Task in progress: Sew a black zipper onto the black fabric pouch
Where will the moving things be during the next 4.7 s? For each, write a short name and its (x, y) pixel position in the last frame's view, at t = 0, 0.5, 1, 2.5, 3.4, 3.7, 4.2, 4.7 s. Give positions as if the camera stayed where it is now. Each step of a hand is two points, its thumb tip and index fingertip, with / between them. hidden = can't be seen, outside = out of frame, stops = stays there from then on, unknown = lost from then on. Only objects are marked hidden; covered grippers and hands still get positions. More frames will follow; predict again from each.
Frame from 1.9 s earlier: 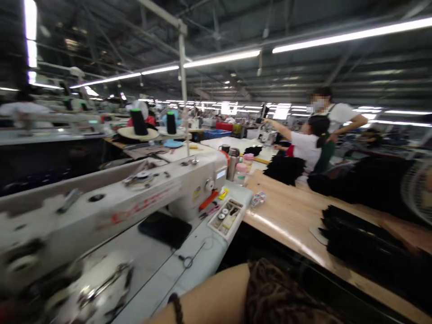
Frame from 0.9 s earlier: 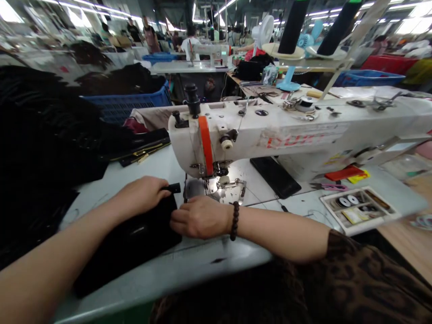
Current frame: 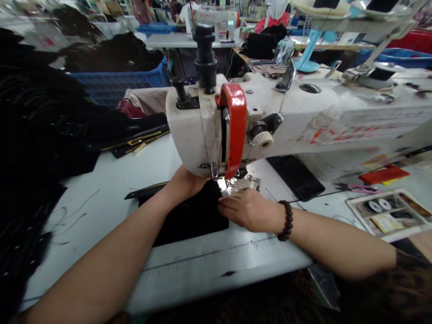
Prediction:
black fabric pouch with zipper: (186, 212) (184, 213) (184, 213) (182, 211) (175, 211) stops
right hand: (224, 213)/(223, 213) (223, 212)/(221, 213) (222, 213)/(220, 213) (221, 213)/(220, 213) (229, 218)/(231, 215) (232, 223)/(231, 217) (229, 229)/(226, 220) (229, 232)/(231, 232)

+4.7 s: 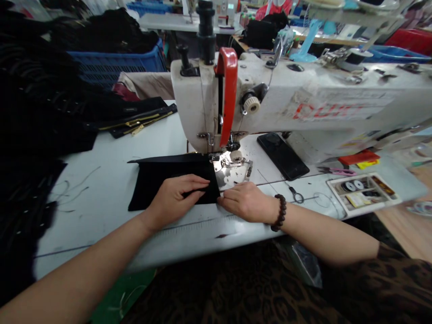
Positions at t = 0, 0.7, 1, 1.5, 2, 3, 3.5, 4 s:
black fabric pouch with zipper: (173, 180) (175, 182) (175, 182) (172, 180) (171, 175) (171, 167) stops
left hand: (204, 191)/(212, 188) (213, 202)/(217, 196) (213, 201)/(217, 196) (210, 205)/(216, 199) (206, 199)/(214, 193) (203, 191)/(212, 187) stops
right hand: (222, 202)/(224, 204) (223, 210)/(225, 206) (225, 207)/(228, 204) (225, 206)/(219, 202) (220, 207)/(215, 195) (219, 172)/(228, 170) (222, 174)/(224, 174) (219, 188)/(215, 185)

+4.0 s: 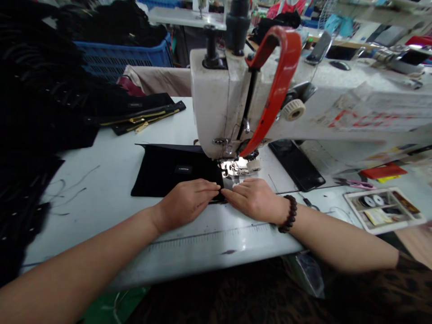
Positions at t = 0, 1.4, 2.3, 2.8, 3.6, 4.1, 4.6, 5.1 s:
black fabric pouch with zipper: (178, 172) (178, 169) (177, 152) (176, 151) (166, 167) (201, 228) (202, 223) (200, 216)
left hand: (212, 197)/(221, 194) (212, 197)/(221, 193) (210, 170)/(216, 172) (208, 165)/(215, 166) (212, 173)/(214, 174) (201, 203)/(211, 182) (204, 208)/(216, 189) (217, 266)/(225, 236)
right hand: (228, 197)/(224, 193) (226, 208)/(223, 196) (223, 190)/(221, 178) (223, 190)/(220, 177) (222, 190)/(222, 179) (228, 194)/(222, 183) (227, 197)/(222, 188) (248, 240)/(245, 231)

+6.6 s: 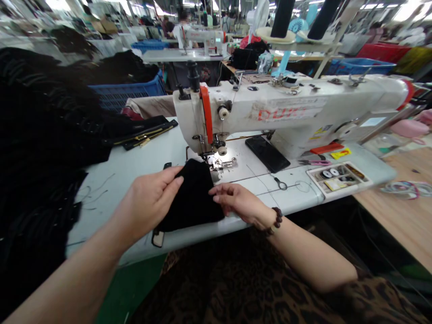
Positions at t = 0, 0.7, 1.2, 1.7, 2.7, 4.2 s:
black fabric pouch with zipper: (189, 198) (194, 198) (193, 200) (193, 198) (188, 189) (184, 152)
left hand: (182, 179)/(188, 172) (203, 228)/(218, 219) (212, 231)/(219, 221) (209, 230)/(218, 221) (203, 217)/(212, 212) (194, 172)/(202, 169)
right hand: (212, 199)/(210, 193) (224, 224)/(229, 216) (227, 227)/(225, 217) (232, 227)/(225, 218) (222, 216)/(221, 218) (212, 176)/(209, 173)

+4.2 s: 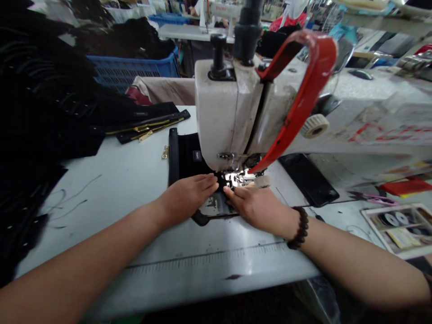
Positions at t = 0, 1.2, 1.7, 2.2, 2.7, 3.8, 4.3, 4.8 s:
black fabric pouch with zipper: (196, 160) (185, 226) (183, 222) (183, 224) (182, 217) (179, 182) (177, 180) (178, 175)
left hand: (207, 191)/(218, 187) (214, 252)/(223, 212) (206, 242)/(222, 218) (209, 241)/(231, 225) (215, 237)/(229, 223) (204, 201)/(221, 191) (210, 194)/(222, 186) (209, 187)/(222, 177)
right hand: (231, 200)/(226, 192) (237, 206)/(228, 198) (250, 244)/(231, 218) (239, 234)/(240, 231) (236, 231)/(239, 231) (232, 197)/(229, 195) (244, 194)/(242, 186) unknown

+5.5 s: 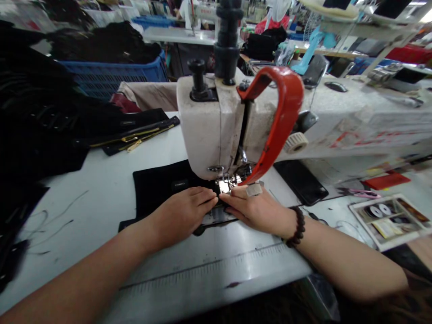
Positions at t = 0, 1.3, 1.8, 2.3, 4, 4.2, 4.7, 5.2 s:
black fabric pouch with zipper: (172, 190) (171, 184) (173, 181) (172, 179) outside outside outside outside
left hand: (202, 209)/(219, 201) (201, 201)/(218, 195) (201, 197)/(217, 193) (202, 196)/(217, 193) unknown
right hand: (228, 207)/(224, 197) (227, 200)/(223, 195) (227, 196)/(222, 194) (227, 195)/(222, 193) (275, 285)/(259, 263) (287, 297)/(269, 272) (288, 310)/(269, 274) (254, 322)/(225, 303)

